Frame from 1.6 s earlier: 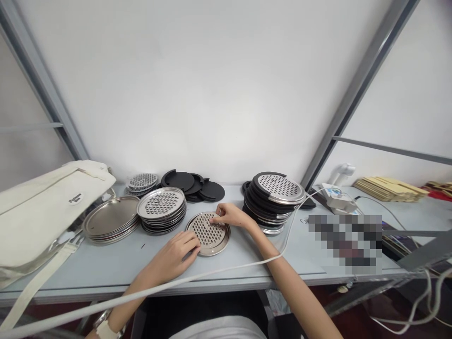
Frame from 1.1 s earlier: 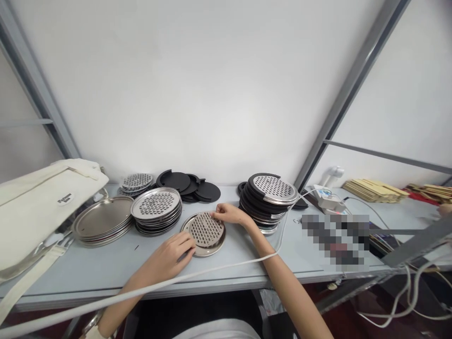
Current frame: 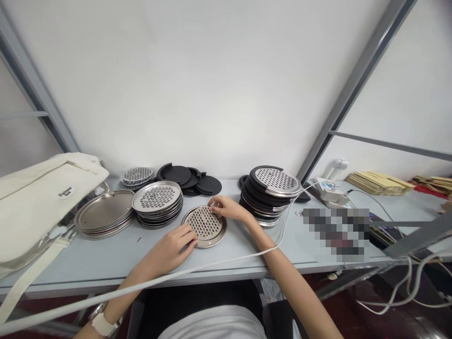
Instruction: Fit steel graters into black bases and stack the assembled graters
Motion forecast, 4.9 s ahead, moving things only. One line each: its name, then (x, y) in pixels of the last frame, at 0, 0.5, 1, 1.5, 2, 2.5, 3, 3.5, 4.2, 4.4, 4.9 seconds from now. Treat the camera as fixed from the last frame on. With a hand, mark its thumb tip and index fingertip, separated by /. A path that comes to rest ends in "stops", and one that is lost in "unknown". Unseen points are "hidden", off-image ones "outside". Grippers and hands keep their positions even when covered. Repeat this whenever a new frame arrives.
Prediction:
perforated steel grater disc: (204, 223) (203, 224) (205, 225) (205, 225) (204, 227) (205, 227) (204, 226) (205, 227) (204, 240) stops
round steel base plate: (204, 227) (204, 227) (205, 228) (205, 227) (203, 228) (204, 228) (204, 227) (206, 228) (203, 241) stops
left hand: (193, 241)/(197, 245) (190, 241)/(203, 240) (189, 241)/(204, 241) (189, 241)/(204, 241) (189, 241)/(201, 240) (189, 241)/(200, 240) (191, 237)/(199, 234) (196, 243)/(206, 237) (192, 236)/(201, 223) stops
right hand: (210, 209)/(208, 207) (206, 219)/(207, 205) (209, 207)/(207, 209) (210, 208)/(210, 214) (211, 205)/(210, 212) (213, 204)/(207, 205) (206, 212)/(204, 205) (199, 214)/(200, 207) (198, 207)/(197, 211) (198, 208)/(198, 216) (197, 211)/(195, 216)

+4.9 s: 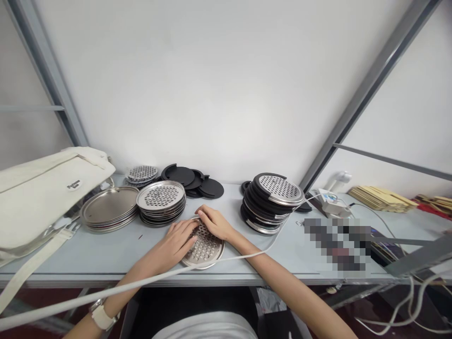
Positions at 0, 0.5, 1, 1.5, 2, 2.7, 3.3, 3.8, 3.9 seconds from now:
left hand: (193, 238)/(201, 224) (192, 241)/(201, 232) (193, 237)/(201, 225) (193, 236)/(201, 225) (193, 235)/(201, 223) (194, 237)/(199, 225) (194, 236)/(199, 229) (201, 285)/(201, 227) (202, 280)/(201, 227)
right hand: (200, 212)/(197, 218) (200, 212)/(199, 216) (202, 210)/(200, 215) (202, 212)/(200, 216) (201, 212)/(201, 216) (198, 214)/(204, 225) stops

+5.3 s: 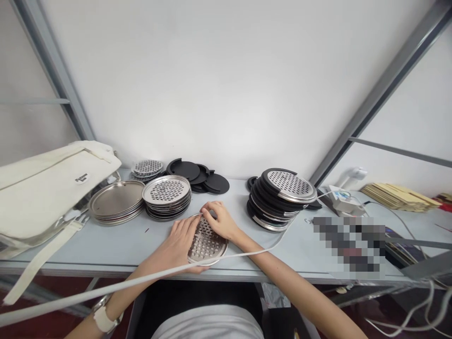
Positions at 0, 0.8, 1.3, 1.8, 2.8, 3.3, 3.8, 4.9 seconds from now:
right hand: (203, 210)/(203, 216) (202, 208)/(200, 211) (202, 214)/(198, 211) (201, 211)/(202, 216) (203, 215)/(203, 215) (202, 215)/(201, 216) (203, 206)/(205, 219) (201, 243)/(202, 240)

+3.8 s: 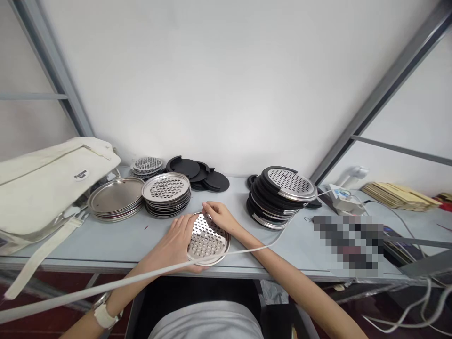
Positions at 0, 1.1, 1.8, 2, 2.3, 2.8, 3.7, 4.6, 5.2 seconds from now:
left hand: (205, 266)/(204, 216) (207, 257)/(203, 216) (209, 258)/(204, 216) (208, 259)/(203, 216) (207, 257)/(203, 215) (208, 259)/(203, 217) (208, 264)/(202, 215) stops
right hand: (203, 203)/(205, 216) (200, 241)/(201, 237) (200, 240)/(202, 239) (202, 216)/(203, 221) (208, 213)/(204, 213) (205, 217)/(203, 216) (207, 214)/(205, 212) (210, 213)/(206, 209) (212, 210)/(209, 211)

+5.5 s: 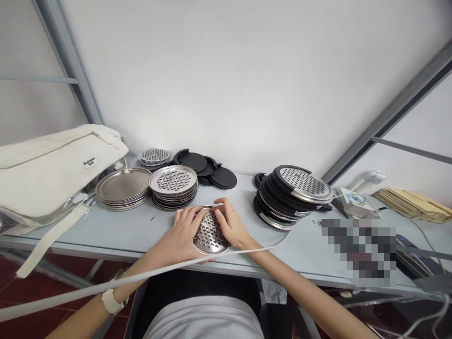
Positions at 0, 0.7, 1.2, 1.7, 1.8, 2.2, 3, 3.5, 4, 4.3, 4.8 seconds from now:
perforated steel grater disc: (210, 231) (210, 231) (210, 232) (210, 232) (210, 232) (210, 232) (211, 227) (212, 225) (210, 222) (210, 220) (209, 217)
round steel base plate: (210, 231) (210, 231) (210, 232) (210, 232) (210, 232) (210, 232) (211, 228) (212, 226) (210, 223) (210, 221) (209, 219)
left hand: (213, 259)/(212, 211) (215, 260)/(212, 213) (214, 261)/(214, 215) (215, 261)/(216, 215) (215, 262)/(216, 216) (214, 262)/(216, 215) (212, 252)/(214, 214) (211, 251)/(217, 219) (211, 244)/(215, 213) (211, 242)/(212, 208) (209, 242)/(199, 200)
right hand: (216, 211)/(214, 205) (215, 210)/(213, 204) (213, 210)/(212, 203) (213, 210)/(212, 203) (213, 211)/(212, 203) (214, 210)/(213, 204) (224, 199)/(221, 200) (235, 194)/(230, 195) (231, 195)/(231, 195) (214, 211)/(221, 199) (207, 236)/(212, 198)

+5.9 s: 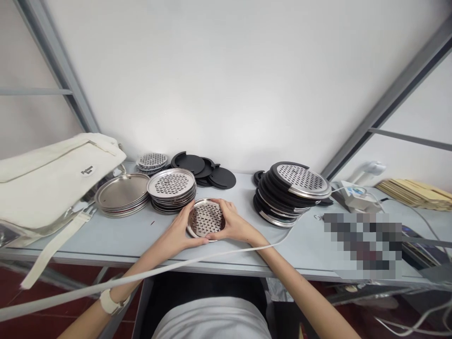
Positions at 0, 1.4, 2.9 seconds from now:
left hand: (207, 239)/(196, 199) (208, 239)/(217, 223) (169, 199)/(172, 199)
right hand: (207, 240)/(208, 201) (228, 199)/(227, 206) (213, 244)/(219, 243)

